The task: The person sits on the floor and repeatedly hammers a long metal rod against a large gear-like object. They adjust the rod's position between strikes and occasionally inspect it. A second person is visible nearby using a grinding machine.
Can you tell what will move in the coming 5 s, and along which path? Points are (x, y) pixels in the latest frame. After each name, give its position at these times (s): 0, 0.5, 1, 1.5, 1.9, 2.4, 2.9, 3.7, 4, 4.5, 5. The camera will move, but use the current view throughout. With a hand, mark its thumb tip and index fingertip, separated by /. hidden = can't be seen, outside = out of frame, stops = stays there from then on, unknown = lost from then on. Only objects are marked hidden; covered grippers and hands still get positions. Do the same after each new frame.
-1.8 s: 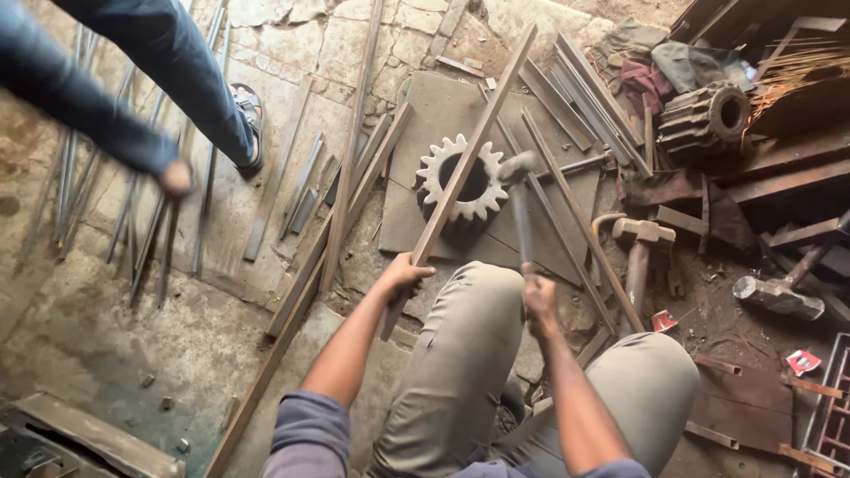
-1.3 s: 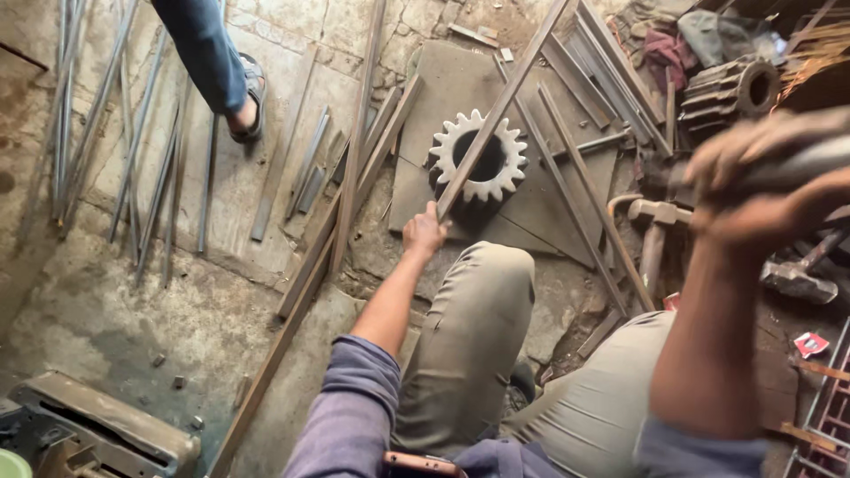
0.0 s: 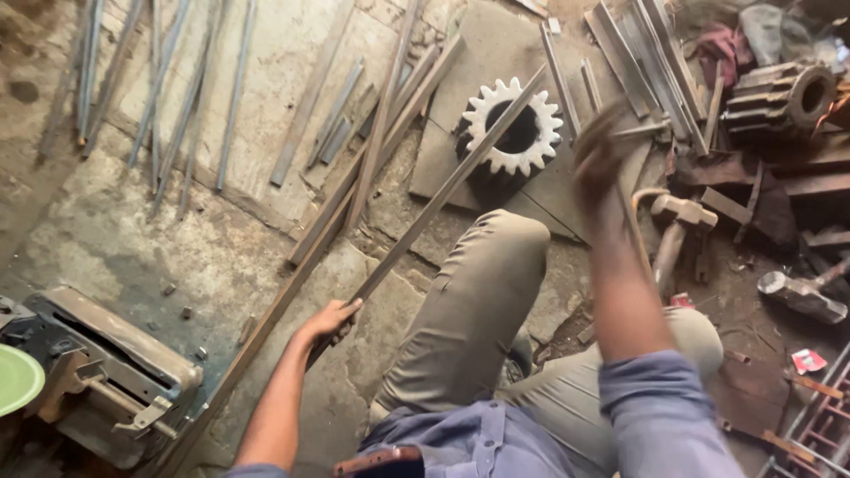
small steel-handled hammer: (611, 119) (547, 191) (541, 156) (539, 170) (539, 178) (688, 208) (625, 147) (552, 191) (556, 215) (563, 256) (563, 256)
long rusty angle iron: (432, 210) (484, 144) (585, 108) (646, 91) (639, 98) (505, 135) (498, 134) (465, 97) (414, 79) (412, 101) (412, 101)
grey-brown angle iron: (563, 93) (563, 93) (563, 93) (563, 93) (563, 93) (563, 93) (563, 93) (563, 93) (563, 93) (563, 93) (576, 151)
left hand: (361, 304)/(351, 324) (417, 262)/(400, 256) (564, 172)/(585, 166) (639, 152)/(686, 135) (632, 136)/(653, 149) (450, 246)/(444, 241) (433, 248)/(419, 234) (436, 217)/(424, 211) (390, 175)/(362, 153) (414, 162)/(392, 134) (578, 230)/(568, 190)
right hand: (583, 162)/(592, 179) (542, 237)/(544, 253) (537, 256)/(539, 257) (543, 253)/(545, 249) (542, 253)/(537, 253) (621, 191)/(614, 201) (567, 175)/(573, 200) (539, 255)/(532, 265) (531, 257)/(538, 277) (601, 248)/(633, 252) (581, 257)/(609, 257)

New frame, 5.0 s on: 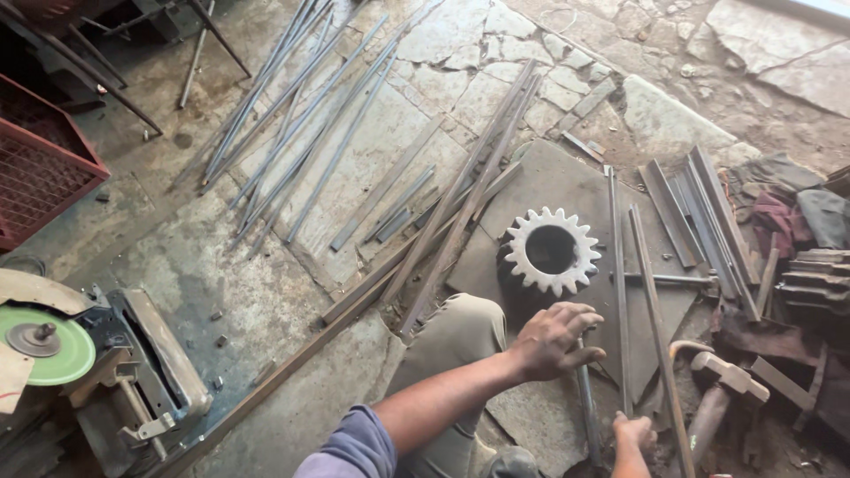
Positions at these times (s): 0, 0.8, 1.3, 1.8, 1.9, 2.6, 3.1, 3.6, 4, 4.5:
small steel-handled hammer: (584, 392) (584, 392) (584, 392) (587, 367) (585, 364) (568, 370) (561, 355) (577, 360) stops
grey-brown angle iron: (620, 292) (602, 285) (625, 320) stops
thin square steel rod: hidden hidden hidden hidden hidden hidden (456, 51) (326, 173) (493, 236) (549, 255)
left hand: (601, 355)/(597, 316) (597, 323)/(585, 291) (397, 129)/(379, 116) outside/(336, 1) outside outside outside (357, 300)/(367, 307) (402, 348)/(399, 373) (484, 337)/(503, 339)
right hand: (615, 404)/(647, 415) (597, 355)/(589, 367) (632, 394)/(641, 398) (574, 395)/(598, 395) (571, 398)/(600, 394) (543, 399)/(555, 401) (539, 390)/(541, 380) (545, 400)/(549, 388) (556, 407)/(561, 386) (550, 396)/(557, 382)

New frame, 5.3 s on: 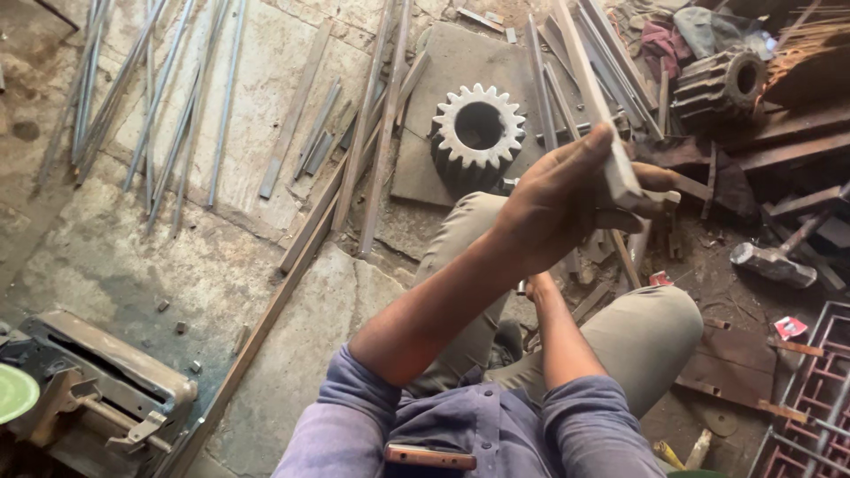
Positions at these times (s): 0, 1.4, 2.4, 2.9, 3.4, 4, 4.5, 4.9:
small steel-handled hammer: (513, 190) (540, 72) (531, 167) (544, 161) (669, 31) (527, 172) (532, 214) (522, 182)
thin square steel rod: (587, 86) (461, 143) (585, 99) (473, 111) (466, 140) (447, 120) (480, 123) (419, 156)
left hand: (595, 132)/(626, 157) (389, 284)/(387, 286) (595, 162)/(632, 202) (450, 175)/(454, 186) (406, 237)/(401, 259) (384, 204)/(370, 208) (514, 86)/(509, 84) (443, 139)/(443, 143)
right hand: (525, 236)/(510, 240) (539, 132)/(538, 132) (546, 232)/(542, 233) (552, 210)/(545, 217) (612, 92)/(597, 86) (535, 211)/(538, 219) (530, 223)/(535, 227) (533, 226)/(528, 239)

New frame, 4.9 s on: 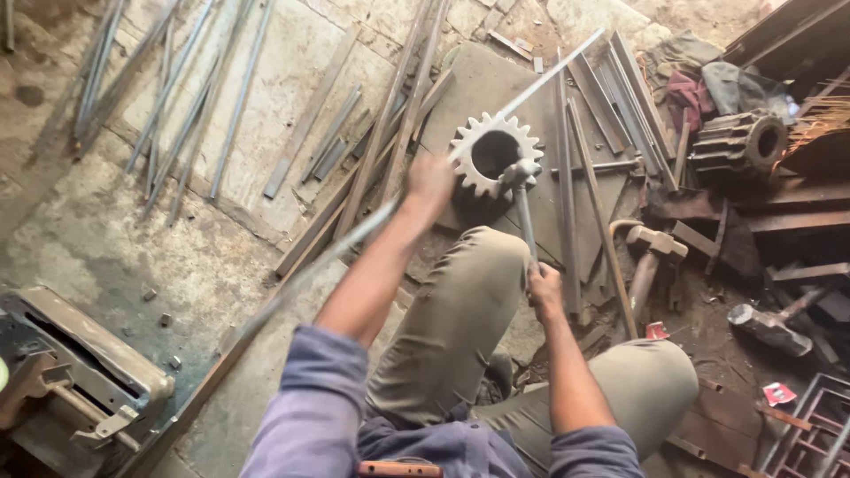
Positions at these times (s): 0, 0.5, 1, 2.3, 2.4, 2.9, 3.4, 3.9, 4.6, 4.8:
small steel-handled hammer: (525, 215) (593, 164) (531, 185) (520, 204) (520, 205) (521, 210) (529, 227) (603, 139) (564, 109) (576, 114)
thin square steel rod: (425, 179) (442, 200) (386, 277) (665, 190) (674, 186) (686, 181) (525, 166) (479, 142) (382, 246) (370, 257)
left hand: (450, 166)/(450, 170) (358, 300)/(351, 311) (322, 353)/(318, 356) (646, 226)/(688, 200) (661, 209)/(698, 212) (671, 180)/(703, 226) (511, 176)/(522, 205) (388, 243)/(386, 241) (307, 319)/(305, 314) (285, 345)/(284, 339)
right hand: (531, 261)/(524, 273) (575, 231)/(564, 243) (532, 222)/(535, 242) (525, 270)/(538, 264) (524, 271)/(537, 261) (523, 276)/(540, 264) (539, 265)/(527, 280) (595, 210)/(570, 222) (570, 173)/(560, 186) (557, 175)/(549, 182)

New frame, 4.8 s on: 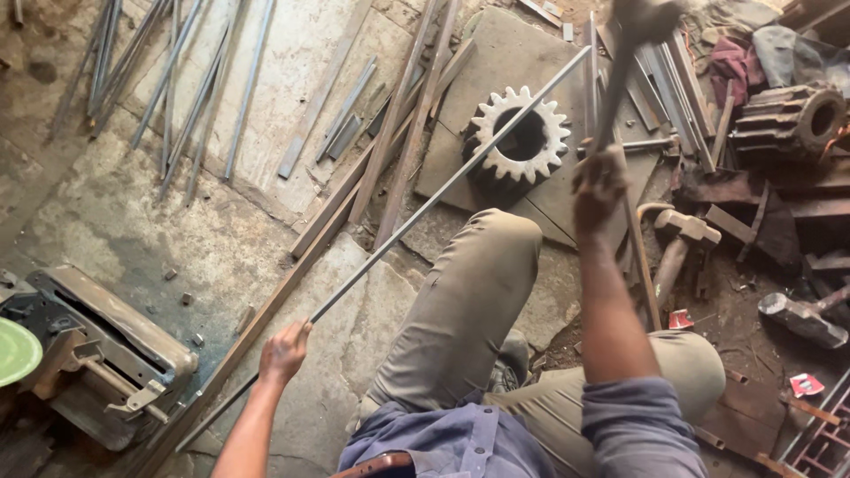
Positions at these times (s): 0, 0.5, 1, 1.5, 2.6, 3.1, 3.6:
small steel-handled hammer: (615, 93) (567, 202) (565, 202) (563, 199) (564, 198) (581, 197) (690, 107)
thin square steel rod: (392, 242) (470, 170) (550, 146) (761, 175) (714, 166) (511, 142) (390, 265)
left hand: (309, 326)/(307, 320) (367, 289)/(364, 282) (483, 234)/(487, 252) (742, 272)/(766, 306) (681, 320)/(701, 317) (427, 258)/(427, 263) (295, 374)/(285, 379)
right hand: (591, 159)/(581, 166) (561, 241)/(569, 248) (566, 248)/(572, 253) (571, 261)/(573, 262) (573, 265)/(577, 260) (575, 243)/(570, 251) (631, 164)/(621, 172)

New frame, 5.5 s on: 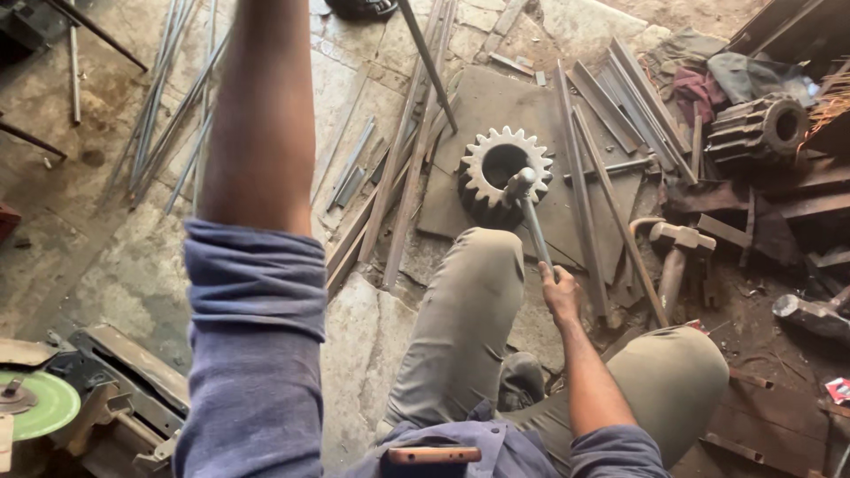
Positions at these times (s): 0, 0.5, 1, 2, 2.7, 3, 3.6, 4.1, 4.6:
small steel-handled hammer: (534, 226) (535, 234) (547, 240) (543, 272) (543, 279) (549, 279) (543, 295) (542, 276) (546, 273)
grey-brown angle iron: (580, 190) (580, 190) (580, 190) (573, 181) (567, 187) (572, 180) (552, 160) (544, 159) (560, 160)
right hand: (541, 262)/(546, 277) (538, 266)/(538, 289) (527, 277)/(537, 293) (571, 285)/(602, 282) (561, 286)/(575, 285) (566, 265)/(570, 266) (580, 245)/(568, 255) (519, 311)/(533, 298) (529, 289)/(535, 290)

